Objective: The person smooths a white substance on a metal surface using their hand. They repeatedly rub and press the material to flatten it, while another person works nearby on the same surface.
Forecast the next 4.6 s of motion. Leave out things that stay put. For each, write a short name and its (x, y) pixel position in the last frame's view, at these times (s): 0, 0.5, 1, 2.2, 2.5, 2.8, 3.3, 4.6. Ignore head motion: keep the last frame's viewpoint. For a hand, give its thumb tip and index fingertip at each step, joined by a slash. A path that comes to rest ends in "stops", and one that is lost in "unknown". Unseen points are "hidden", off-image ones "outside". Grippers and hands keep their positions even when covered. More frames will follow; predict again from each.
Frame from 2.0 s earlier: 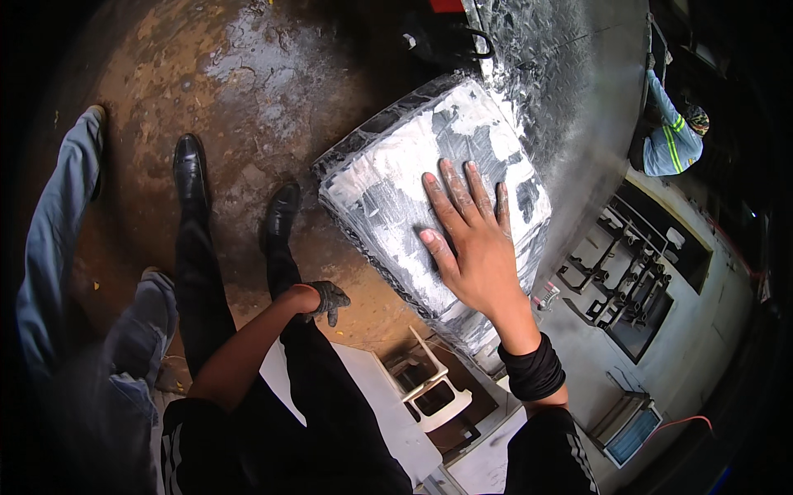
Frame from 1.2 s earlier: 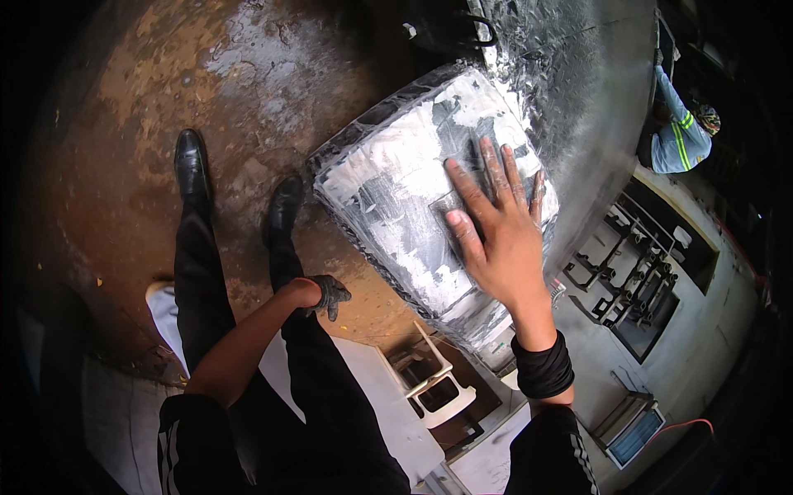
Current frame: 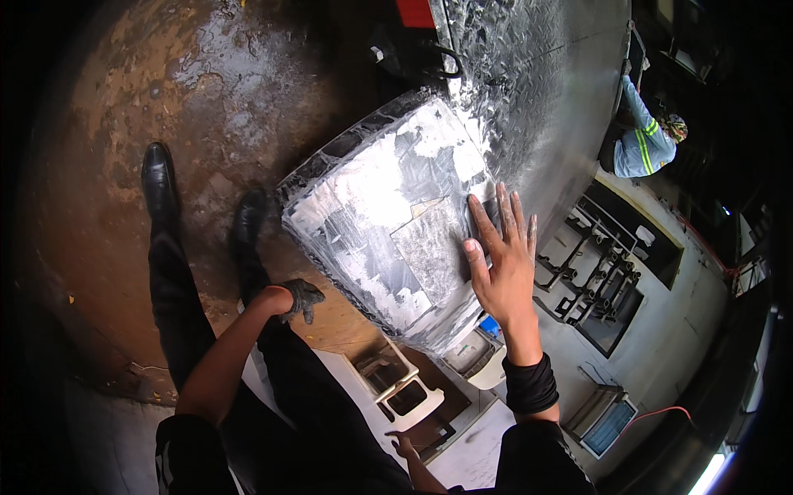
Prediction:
gray sandpaper sheet: (432, 250) (432, 250) (464, 227) (479, 194) (482, 187) (471, 216) (489, 258) (496, 248)
left hand: (320, 303)/(323, 299) (302, 308)/(311, 297) (295, 299)/(285, 303) (300, 312)/(311, 302) (305, 298)/(310, 298) (304, 297)/(304, 302) (298, 300)/(304, 294) (301, 302)/(302, 291)
right hand: (466, 241)/(473, 201) (417, 260)/(424, 204) (438, 236)/(460, 188) unknown

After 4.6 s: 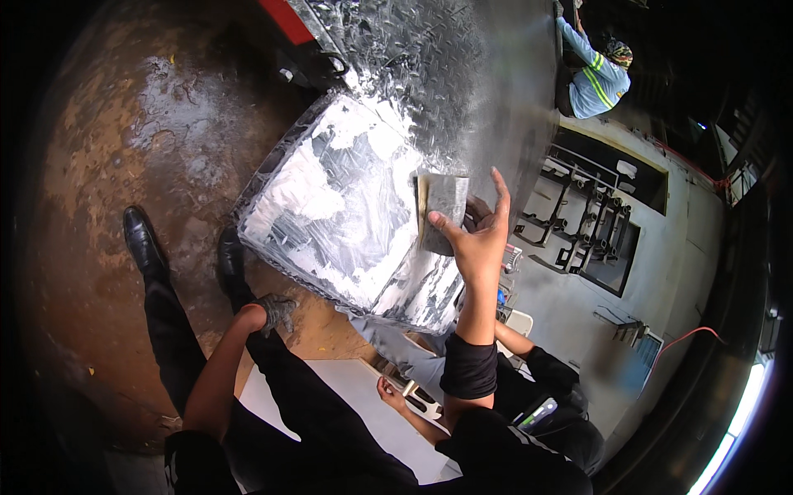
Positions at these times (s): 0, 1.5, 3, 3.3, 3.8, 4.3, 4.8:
gray sandpaper sheet: (442, 213) (401, 170) (408, 206) (406, 199) (401, 160) (403, 156) hidden
left hand: (292, 312)/(292, 302) (291, 319)/(298, 303) (290, 310)/(294, 293) (281, 324)/(294, 307) (280, 332)/(287, 318) (286, 325)/(283, 316) (246, 309)/(238, 304)
right hand: (434, 213)/(490, 174) (384, 195)/(392, 152) (403, 227)/(391, 192) (393, 218)/(383, 185) (392, 179)/(379, 146) (385, 182)/(392, 137) (420, 221)/(433, 187)

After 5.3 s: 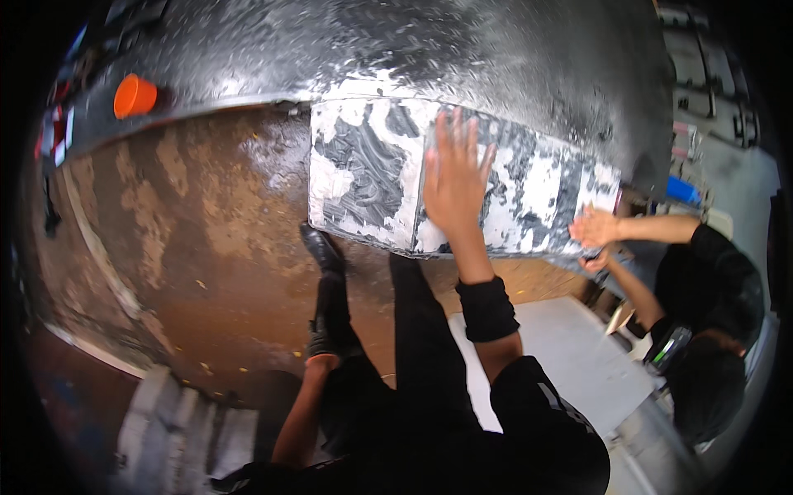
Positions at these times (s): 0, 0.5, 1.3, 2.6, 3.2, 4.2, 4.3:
gray sandpaper sheet: hidden hidden hidden (433, 103) (419, 120) (423, 136) (418, 136)
left hand: (348, 345)/(321, 307) (337, 338)/(315, 302) (355, 330)/(335, 300) (356, 320)/(332, 296) (358, 316)/(328, 292) (367, 318)/(339, 296) (366, 317)/(338, 296)
right hand: (438, 162)/(450, 124) (425, 204)/(431, 165) (360, 158)/(339, 139) (435, 125)/(434, 105) (433, 142)/(420, 110) (454, 155)/(421, 142) (451, 153)/(417, 140)

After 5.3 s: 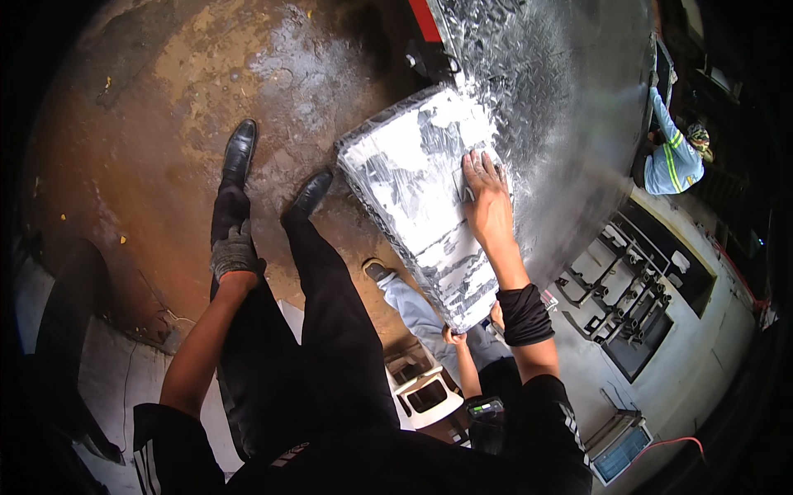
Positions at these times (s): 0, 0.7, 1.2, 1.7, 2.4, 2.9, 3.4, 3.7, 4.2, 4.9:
gray sandpaper sheet: (478, 173) (480, 180) (482, 177) (474, 148) (481, 161) (482, 180) (459, 177) (448, 170) (448, 178) (431, 222)
left hand: (259, 261)/(246, 222) (264, 271)/(254, 242) (275, 274)/(255, 247) (275, 269)/(251, 249) (273, 275)/(254, 245) (262, 266)/(245, 245) (236, 293)/(231, 280) (199, 325)/(199, 313) (144, 335)/(137, 323) (108, 238)/(115, 238)
right hand: (476, 197)/(469, 160) (481, 208)/(468, 176) (479, 201)/(469, 165) (480, 186)/(468, 148) (479, 185)/(470, 150) (478, 196)/(465, 164) (452, 186)/(447, 156) (436, 175)/(433, 152) (431, 179)/(431, 163) (417, 231)/(442, 210)

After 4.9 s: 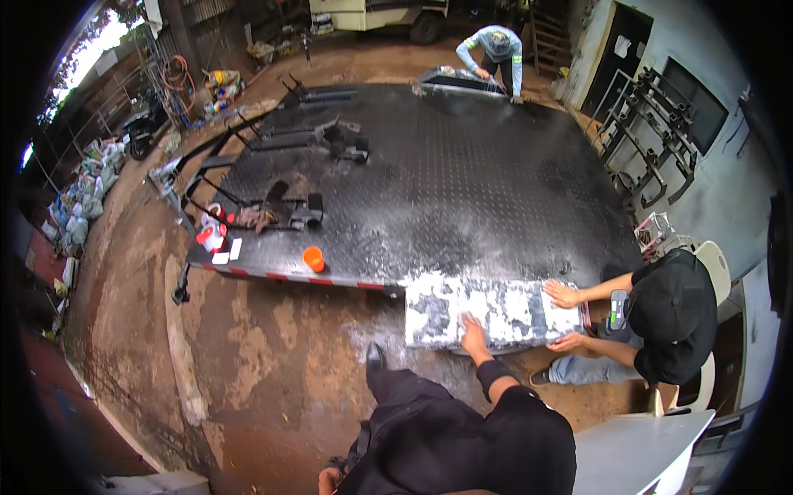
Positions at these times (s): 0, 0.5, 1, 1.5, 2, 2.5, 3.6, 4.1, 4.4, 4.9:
gray sandpaper sheet: (470, 322) (477, 325) (485, 327) (483, 325) (467, 404) (432, 415) (409, 437) (419, 443) (426, 435) (428, 426)
left hand: (340, 452)/(345, 452) (285, 417)/(290, 418) (281, 369)/(282, 372) (290, 334)/(289, 336) (300, 314)/(300, 315) (305, 302)/(307, 304) (296, 301)/(303, 302) (324, 331)/(323, 330) (316, 327)/(312, 325) (321, 327)/(318, 324)
right hand: (470, 331)/(467, 313) (465, 329)/(475, 316) (468, 332)/(478, 318) (478, 333)/(484, 316) (455, 403)/(463, 403) (423, 425)/(432, 422) (409, 438)/(412, 442) (418, 445)/(422, 446) (423, 432)/(427, 432) (423, 427)/(432, 430)

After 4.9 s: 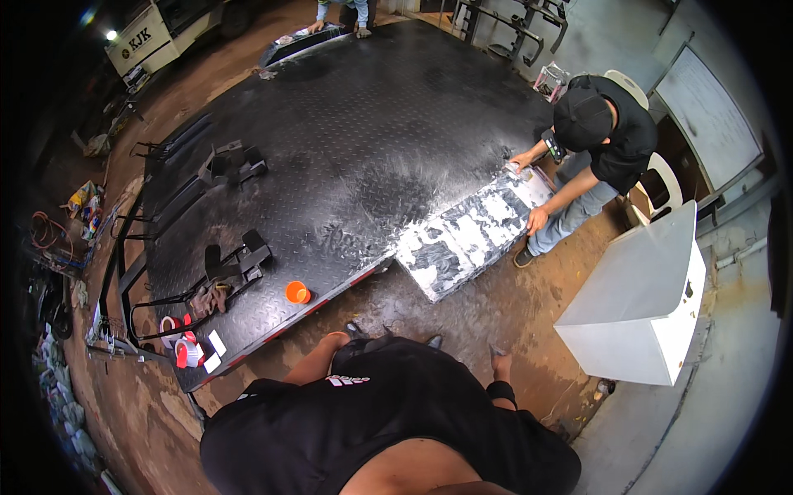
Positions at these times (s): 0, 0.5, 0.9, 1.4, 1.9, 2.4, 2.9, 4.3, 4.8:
gray sandpaper sheet: (496, 351) (477, 392) (483, 420) (483, 391) (492, 388) (485, 369) (492, 372) (497, 229) (498, 196)
left hand: (354, 348)/(347, 348) (331, 339)/(327, 336) (335, 347)/(330, 347) (333, 347)/(327, 345) (335, 353)/(330, 352) (337, 354)/(335, 353) (327, 346)/(329, 345) (450, 408)/(435, 415) (448, 408)/(431, 419)
right hand: (494, 355)/(500, 352) (478, 397)/(479, 390) (480, 424)/(484, 415) (485, 400)/(487, 393) (493, 394)/(492, 383) (491, 372)/(490, 365) (488, 373)/(495, 372) (483, 234)/(495, 222) (486, 194)/(499, 184)

